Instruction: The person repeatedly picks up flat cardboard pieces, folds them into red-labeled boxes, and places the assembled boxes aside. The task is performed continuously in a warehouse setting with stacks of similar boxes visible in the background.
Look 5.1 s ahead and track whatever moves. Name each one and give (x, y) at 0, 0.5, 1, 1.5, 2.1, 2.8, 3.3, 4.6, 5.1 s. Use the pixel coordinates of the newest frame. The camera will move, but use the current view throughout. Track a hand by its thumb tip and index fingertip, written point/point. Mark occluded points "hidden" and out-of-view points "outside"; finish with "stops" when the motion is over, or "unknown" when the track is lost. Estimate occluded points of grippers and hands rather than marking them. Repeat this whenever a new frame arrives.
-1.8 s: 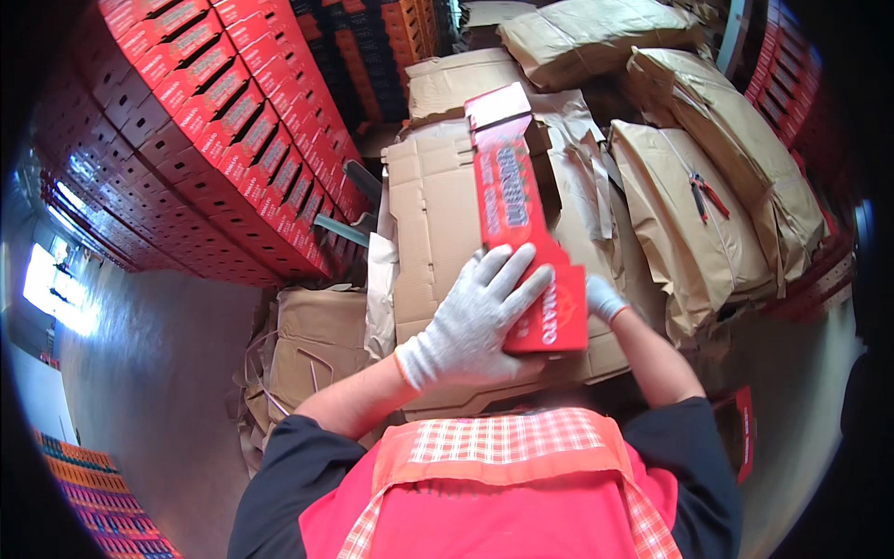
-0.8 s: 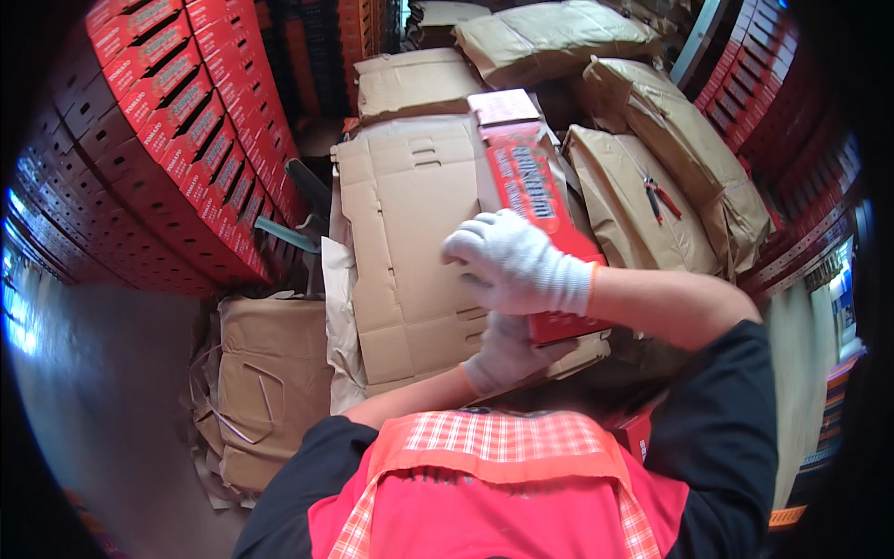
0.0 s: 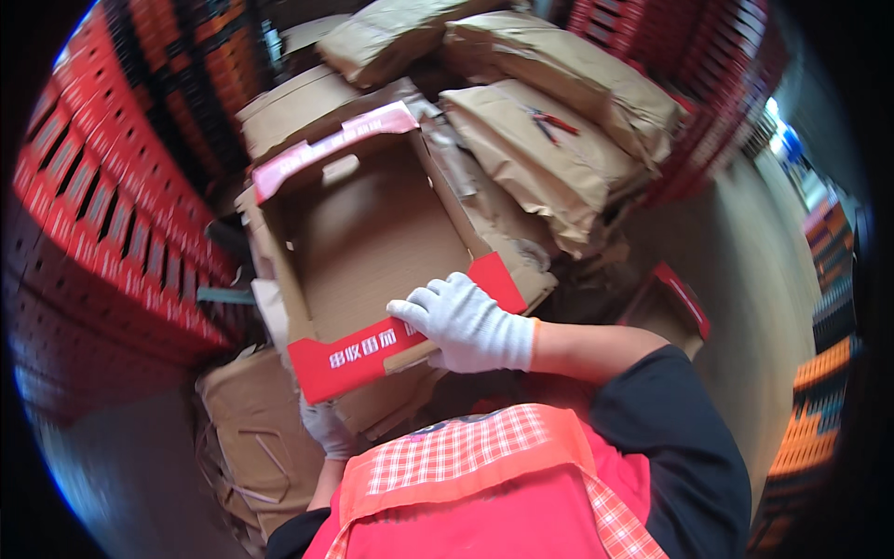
red cardboard tomato box: (377, 249) (695, 297) (677, 328) (673, 302) stops
red cardboard tomato box: (482, 231) (482, 231) (482, 231) (482, 231) (372, 252) (367, 238) (381, 246) (373, 265) (365, 212)
left hand: (316, 389)/(317, 375) (622, 416)/(635, 402) (612, 418)/(622, 403) (409, 363)/(394, 331) (317, 305)/(304, 311) (281, 310)/(293, 303) (336, 297)/(319, 285) (340, 357)/(334, 345) (429, 317)/(440, 304)
right hand: (430, 354)/(399, 306) (661, 393)/(691, 341) (644, 388)/(663, 354) (570, 381)/(562, 363) (429, 243)/(446, 214) (490, 220)/(487, 230) (448, 268)/(440, 241) (461, 270)/(455, 242) (450, 206)/(408, 160)

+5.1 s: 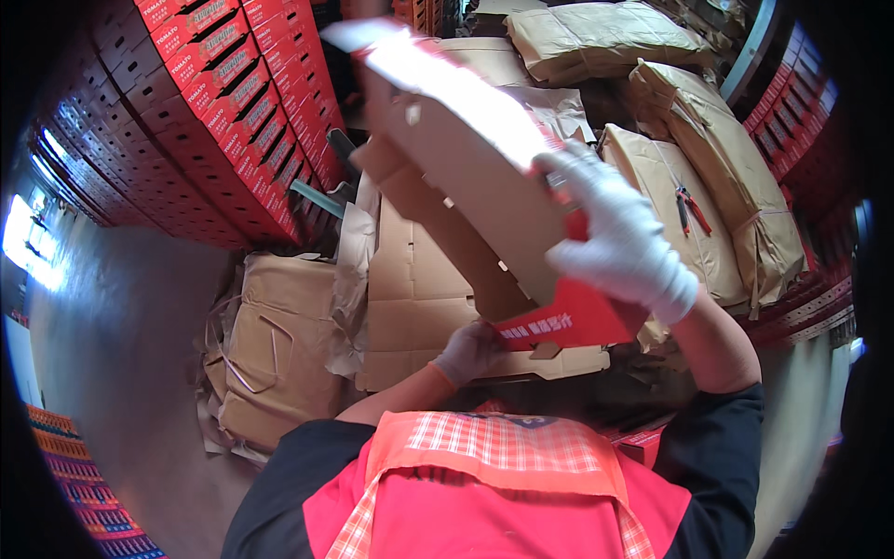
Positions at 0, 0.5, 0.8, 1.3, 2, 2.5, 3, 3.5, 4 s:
red cardboard tomato box: (482, 203) (427, 238) (423, 230) (411, 243) (452, 220) (517, 180) (481, 187) (391, 170) (470, 269)
left hand: (486, 324)/(503, 318) (523, 294)/(492, 193) (531, 276)/(500, 198) (548, 262)/(518, 155) (447, 342)/(436, 255) (590, 307)/(525, 210) (552, 324)/(512, 235) (507, 398)/(526, 350) (374, 324)/(401, 310)
right hand: (564, 245)/(547, 178) (504, 190)/(517, 160) (567, 178)/(579, 179) (509, 165)/(516, 167) (527, 274)/(524, 284) (543, 265)/(561, 229) (425, 240)/(405, 216) (476, 214)/(480, 206) (547, 349)/(519, 328)

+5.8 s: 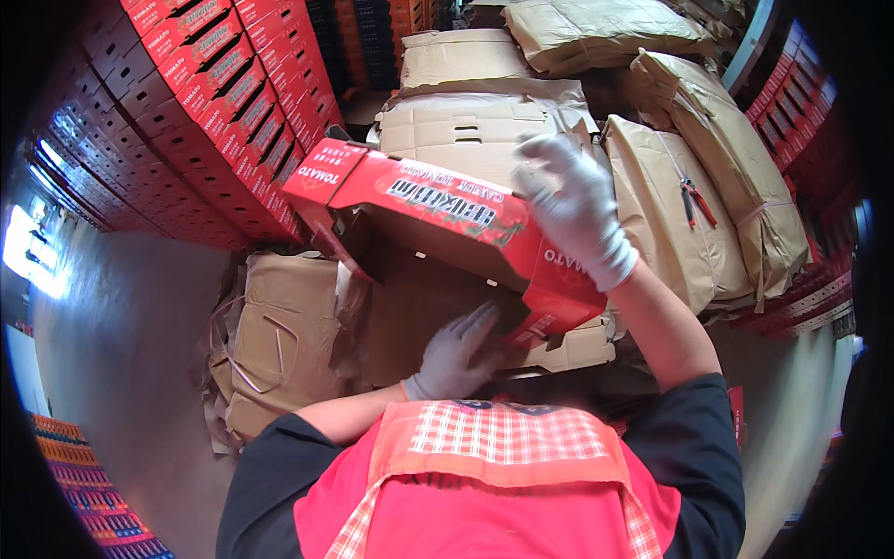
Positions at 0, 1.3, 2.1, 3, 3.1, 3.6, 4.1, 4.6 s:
red cardboard tomato box: (440, 259) (470, 228) (548, 186) (506, 183) (490, 186) (450, 192) (448, 228) (725, 439)
left hand: (499, 356)/(495, 311) (421, 247)/(433, 203) (603, 321)/(599, 225) (528, 318)/(503, 232) (512, 329)/(490, 244) (475, 306)/(447, 241) (384, 352)/(375, 319) (600, 518)/(627, 511)
right hand: (519, 175)/(524, 151) (525, 195)/(518, 147) (600, 236)/(609, 200) (415, 252)/(412, 194) (394, 277)/(385, 217) (349, 244)/(355, 207) (476, 312)/(472, 270) (634, 527)/(689, 497)

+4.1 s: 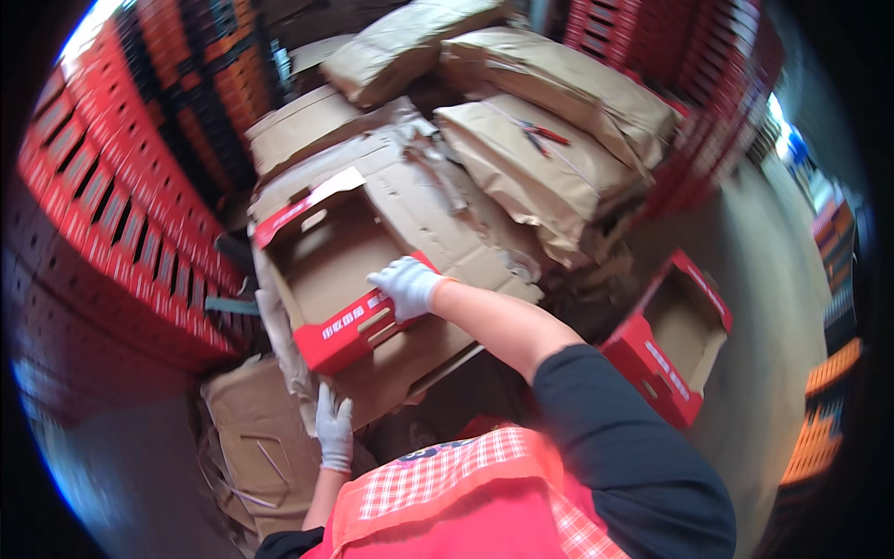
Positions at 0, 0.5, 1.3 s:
red cardboard tomato box: (342, 268) (669, 278) (701, 319)
left hand: (349, 403)/(327, 379) (627, 423)/(645, 402) (576, 429)/(597, 404)
right hand: (401, 325)/(380, 293) (654, 403)/(679, 344) (676, 382)/(702, 346)

